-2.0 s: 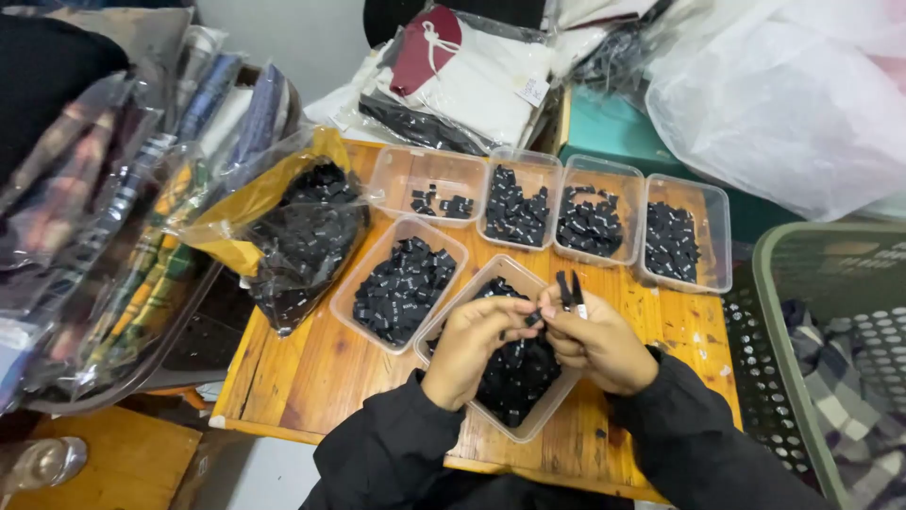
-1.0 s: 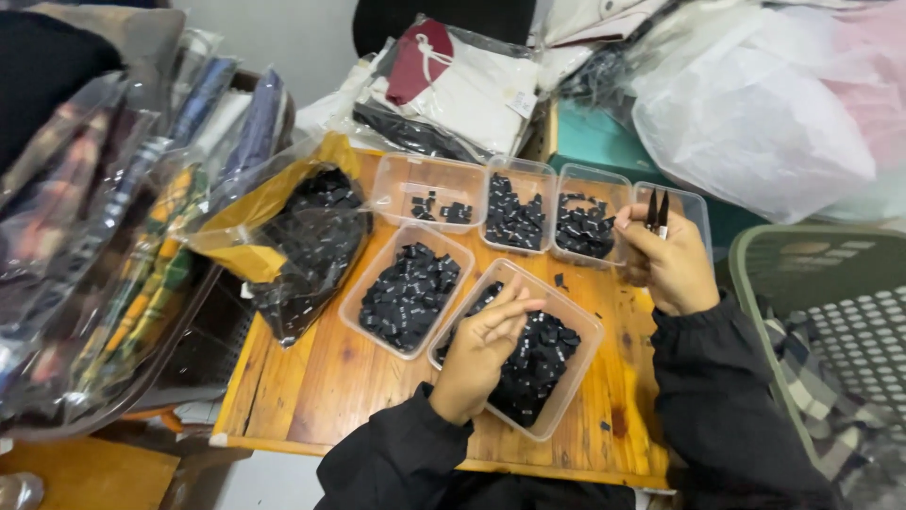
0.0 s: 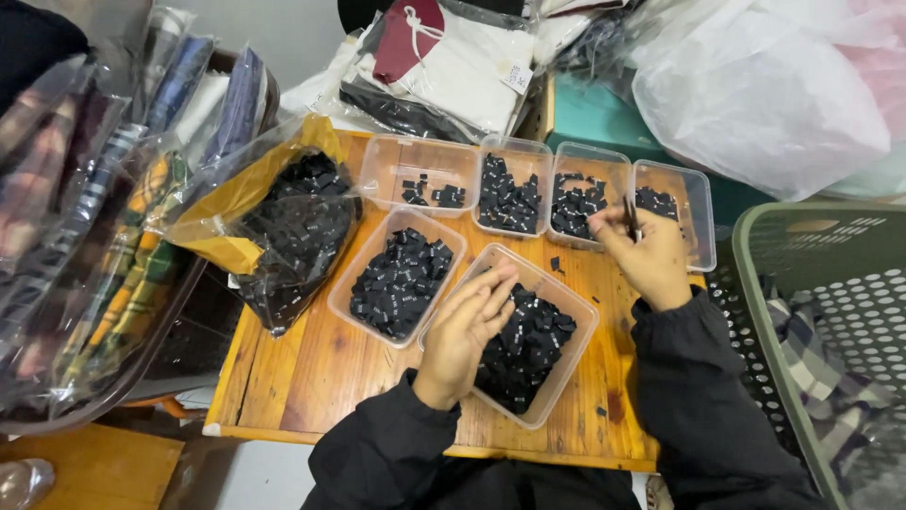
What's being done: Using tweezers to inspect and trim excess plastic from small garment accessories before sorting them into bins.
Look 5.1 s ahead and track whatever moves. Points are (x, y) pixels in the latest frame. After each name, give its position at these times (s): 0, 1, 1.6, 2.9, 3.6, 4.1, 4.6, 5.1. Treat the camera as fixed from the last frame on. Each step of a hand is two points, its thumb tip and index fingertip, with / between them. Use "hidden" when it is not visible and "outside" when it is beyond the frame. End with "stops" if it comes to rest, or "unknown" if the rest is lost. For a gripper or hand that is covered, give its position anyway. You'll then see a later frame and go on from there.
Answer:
black thread snips: (631, 220) hidden (539, 284) (538, 281) (547, 277) (549, 272) (534, 280) (524, 293)
small black size label: hidden hidden (497, 300) (502, 293) (505, 289) (512, 290) (506, 288) (505, 276)
left hand: (486, 291)/(508, 269) (472, 281)/(494, 274) (504, 311)/(499, 281) (517, 318)/(515, 276) (500, 291)/(504, 290) (511, 293)/(514, 286) (502, 283)/(506, 281) (502, 277)/(504, 270)
right hand: (592, 222)/(595, 215) (486, 372)/(471, 344) (506, 299)/(502, 295) (513, 291)/(514, 302) (512, 297)/(510, 286) (517, 291)/(517, 287) (539, 257)/(514, 287) (518, 272)/(515, 304)

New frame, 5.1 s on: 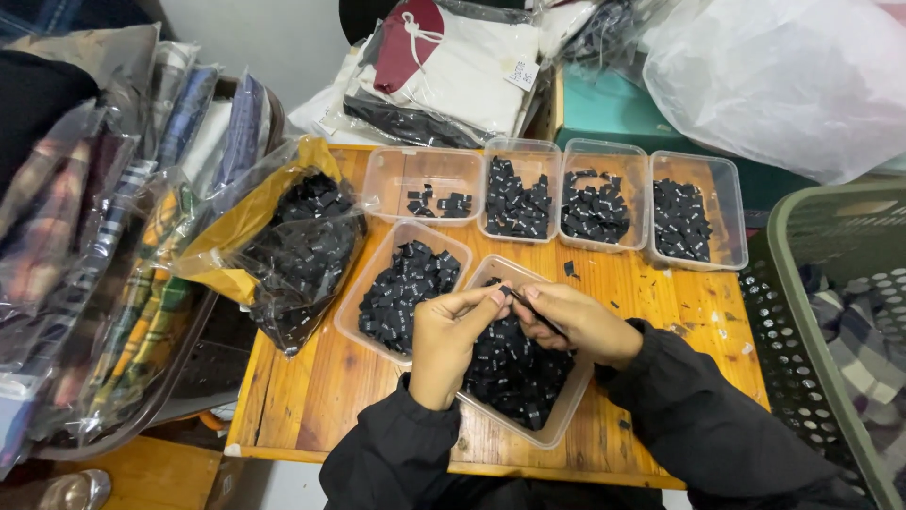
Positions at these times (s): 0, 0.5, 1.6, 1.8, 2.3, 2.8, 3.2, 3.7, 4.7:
black thread snips: (529, 307) (531, 311) (526, 309) (527, 309) (531, 307) (546, 292) (550, 280) (546, 284) (548, 289)
left hand: (502, 295)/(505, 286) (506, 300)/(510, 292) (509, 302)/(514, 296) (511, 303)/(515, 297) (509, 298)/(513, 291) (520, 303)/(518, 292) (510, 306)/(509, 303) (515, 310)/(515, 301) (510, 302)/(512, 303)
right hand: (522, 286)/(521, 319) (522, 285)/(527, 323) (521, 288)/(534, 323) (522, 288)/(532, 323) (526, 283)/(532, 321) (510, 319)/(505, 307) (528, 302)/(519, 297) (522, 304)/(517, 300) (520, 304)/(516, 302)

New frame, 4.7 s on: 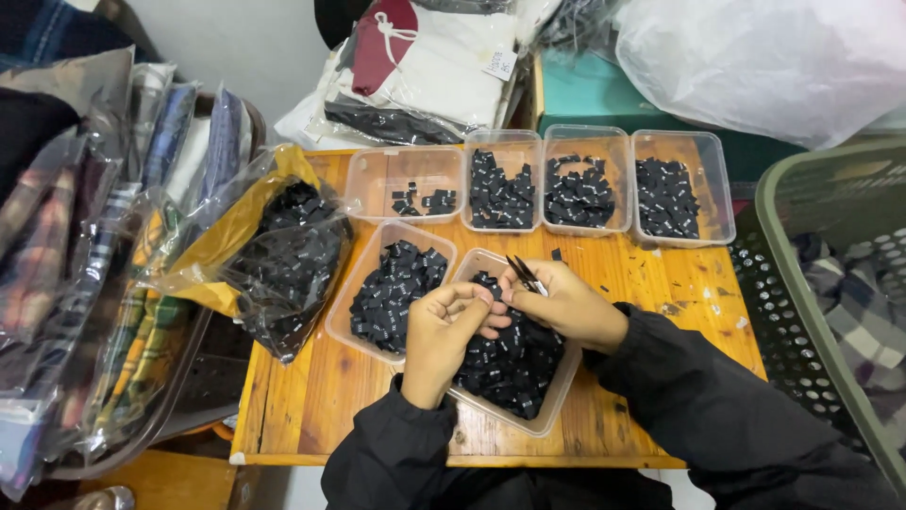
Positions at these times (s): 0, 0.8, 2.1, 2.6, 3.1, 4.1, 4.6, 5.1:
black thread snips: (528, 278) (523, 291) (512, 292) (534, 272) (606, 212) (550, 241) (551, 260) (548, 258)
small black size label: (498, 296) (492, 288) (496, 288) (496, 291) (553, 240) hidden hidden hidden
left hand: (490, 294)/(494, 294) (488, 288)/(491, 282) (496, 291)/(496, 284) (490, 292)/(500, 287) (508, 308)/(521, 313) (500, 291)/(515, 286) (490, 287)/(511, 275) (497, 284)/(512, 280)
right hand: (502, 294)/(497, 293) (516, 266)/(506, 303) (505, 272)/(520, 310) (498, 284)/(494, 277) (569, 231)/(564, 225) (518, 259)/(507, 251) (514, 276)/(513, 267) (515, 278)/(516, 270)

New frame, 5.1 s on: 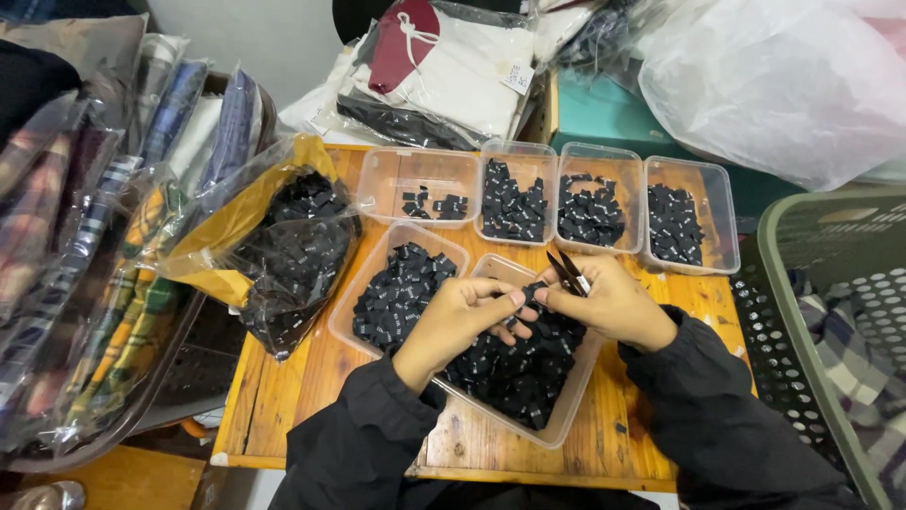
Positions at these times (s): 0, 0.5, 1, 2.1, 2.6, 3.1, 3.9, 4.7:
black thread snips: (571, 275) (573, 278) (571, 284) (562, 307) (565, 280) (565, 274) (580, 292) (583, 267)
black size label with white print: (527, 296) (512, 293) (499, 285) hidden (529, 299) (526, 301) (521, 300) (511, 302)
left hand: (521, 297)/(533, 294) (508, 298)/(528, 285) (490, 273)/(524, 272) (500, 290)/(528, 282) (524, 321)/(529, 297) (517, 310)/(524, 299) (517, 299)/(522, 303) (515, 319)/(516, 287)
right hand: (536, 292)/(537, 284) (542, 297)/(539, 293) (544, 308)/(543, 301) (537, 338)/(558, 328) (528, 314)/(562, 306) (535, 308)/(565, 299) (527, 311)/(573, 302) (536, 295)/(581, 288)

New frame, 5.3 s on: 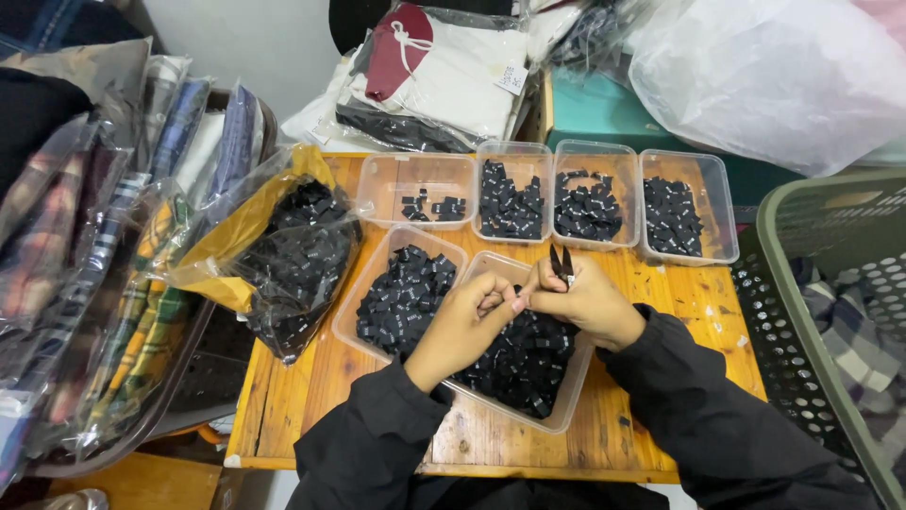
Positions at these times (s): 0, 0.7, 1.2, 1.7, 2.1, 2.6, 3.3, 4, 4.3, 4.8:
black thread snips: (563, 268) (566, 295) (547, 311) (544, 313) (545, 313) (537, 309) (537, 307) (554, 294) (558, 287) (559, 279)
left hand: (518, 304)/(513, 303) (520, 307)/(519, 303) (521, 309)/(517, 301) (520, 312)/(517, 307) (520, 313)/(518, 309) (521, 312)/(518, 309) (522, 313)/(519, 310) (531, 299)/(532, 289) (514, 295)/(513, 289) (510, 301)/(510, 299)
right hand: (518, 303)/(562, 292) (568, 249)/(554, 307) (532, 283)/(541, 329) (532, 289)/(548, 334) (529, 288)/(547, 332) (528, 287)/(553, 326) (528, 290)/(553, 330) (515, 318)/(513, 301) (525, 305)/(522, 301) (537, 300)/(533, 295)

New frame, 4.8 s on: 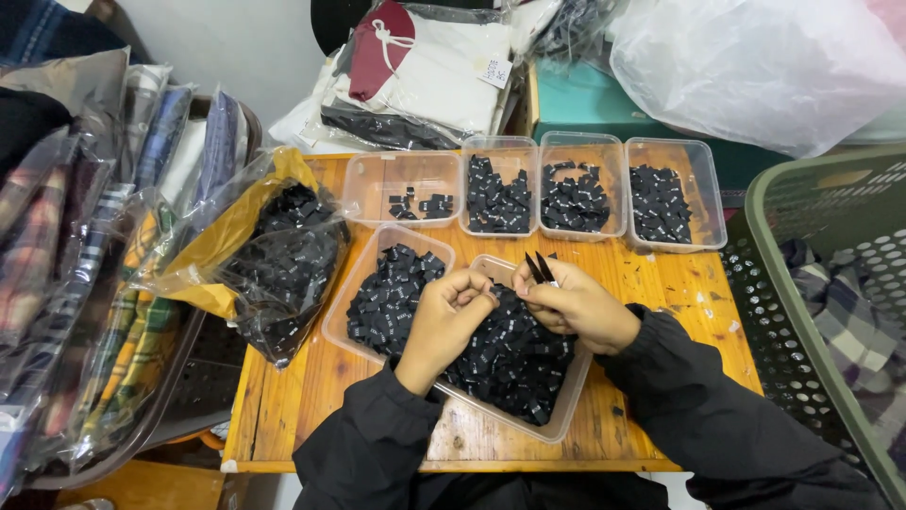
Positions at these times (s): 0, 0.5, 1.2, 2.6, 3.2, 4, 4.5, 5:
black thread snips: (542, 272) (544, 272) (535, 301) (536, 303) (537, 304) (549, 257) (549, 267) (509, 303)
black size label with white print: (495, 292) (507, 289) (508, 277) (509, 282) (509, 283) (506, 285) hidden hidden
left hand: (494, 296)/(494, 294) (507, 294)/(511, 290) (514, 277)/(514, 272) (516, 284)/(514, 274) (519, 284)/(517, 275) (490, 276)/(503, 302) (477, 271)/(498, 275) (462, 296)/(478, 300)
right hand: (521, 294)/(516, 289) (523, 266)/(517, 280) (524, 270)/(521, 306) (521, 270)/(530, 308) (520, 269)/(532, 309) (530, 262)/(518, 266) (520, 272)/(517, 275) (504, 316)/(517, 314)

